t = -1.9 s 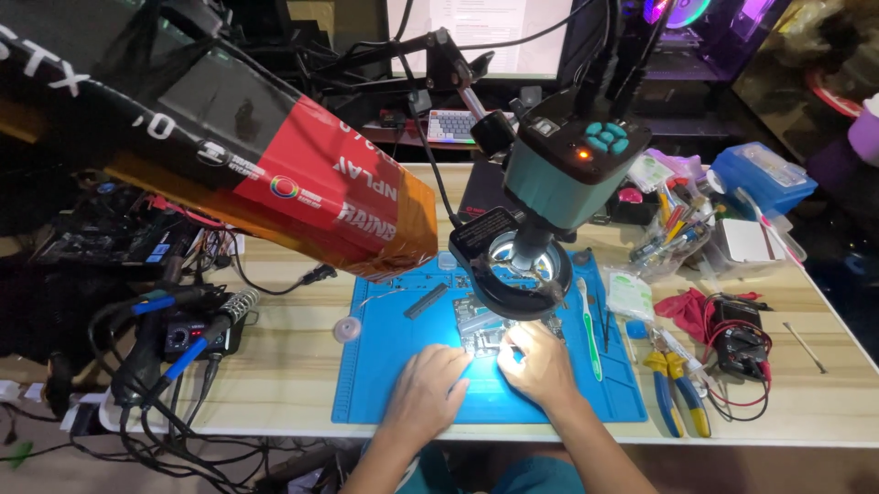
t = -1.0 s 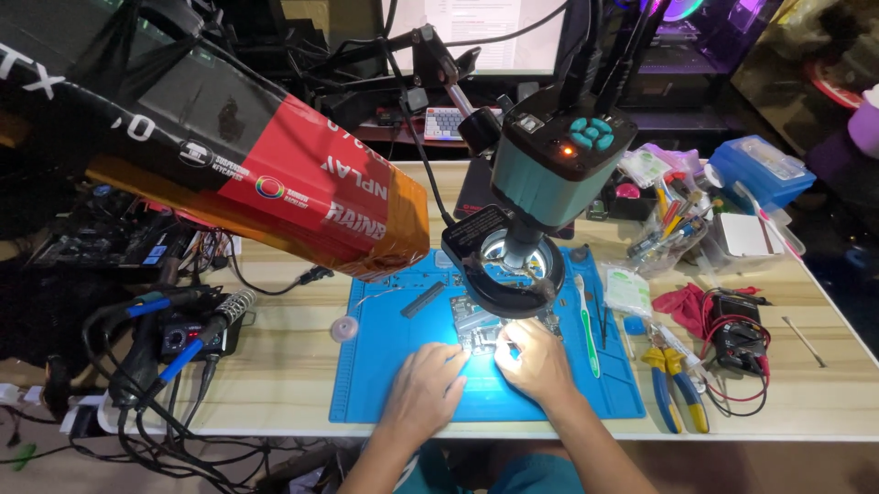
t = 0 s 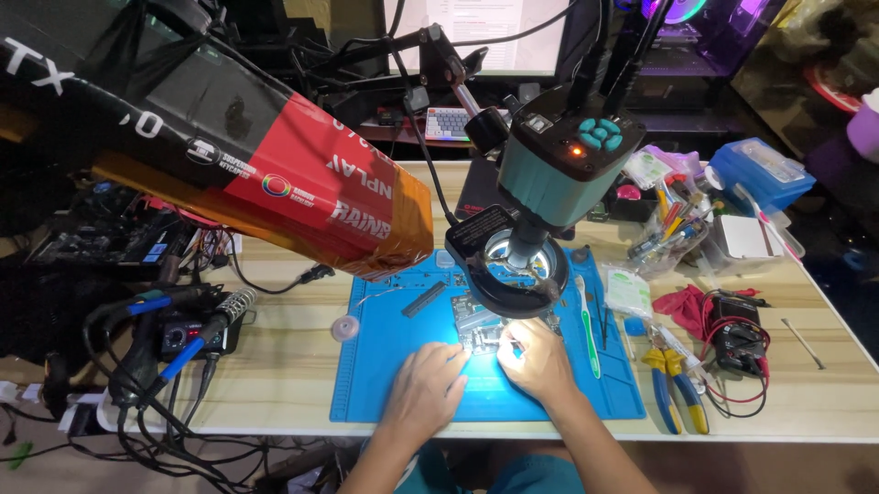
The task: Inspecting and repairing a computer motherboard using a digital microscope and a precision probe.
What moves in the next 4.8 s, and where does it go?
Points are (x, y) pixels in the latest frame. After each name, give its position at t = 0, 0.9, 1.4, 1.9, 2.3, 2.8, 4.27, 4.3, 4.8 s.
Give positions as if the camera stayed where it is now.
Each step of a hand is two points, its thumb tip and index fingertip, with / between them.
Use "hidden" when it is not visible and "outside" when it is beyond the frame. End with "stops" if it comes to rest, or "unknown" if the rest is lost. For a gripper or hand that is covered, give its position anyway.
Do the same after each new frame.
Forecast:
right hand: (510, 341)/(512, 349) (506, 341)/(504, 342) (504, 342)/(504, 344) (505, 344)/(506, 346) (502, 346)/(501, 345) (498, 341)/(494, 341) stops

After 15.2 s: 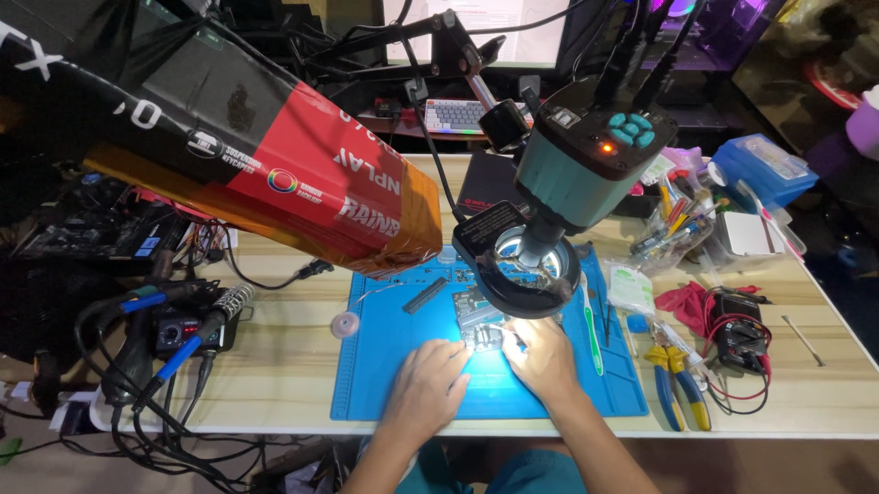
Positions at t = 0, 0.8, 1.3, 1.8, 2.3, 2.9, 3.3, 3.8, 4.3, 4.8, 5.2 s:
thin cotton swab probe: (512, 333) (540, 335) (543, 335) (540, 338) (539, 337) (603, 321) (674, 315) hidden hidden hidden hidden
right hand: (510, 335)/(506, 333) (540, 318)/(542, 336) (537, 321)/(537, 323) (532, 324)/(537, 339) (531, 324)/(527, 325) (600, 323)/(589, 314) (680, 315)/(676, 307) (701, 228)/(693, 219) (703, 209)/(699, 213) (723, 203)/(713, 207) (693, 217)/(685, 220)

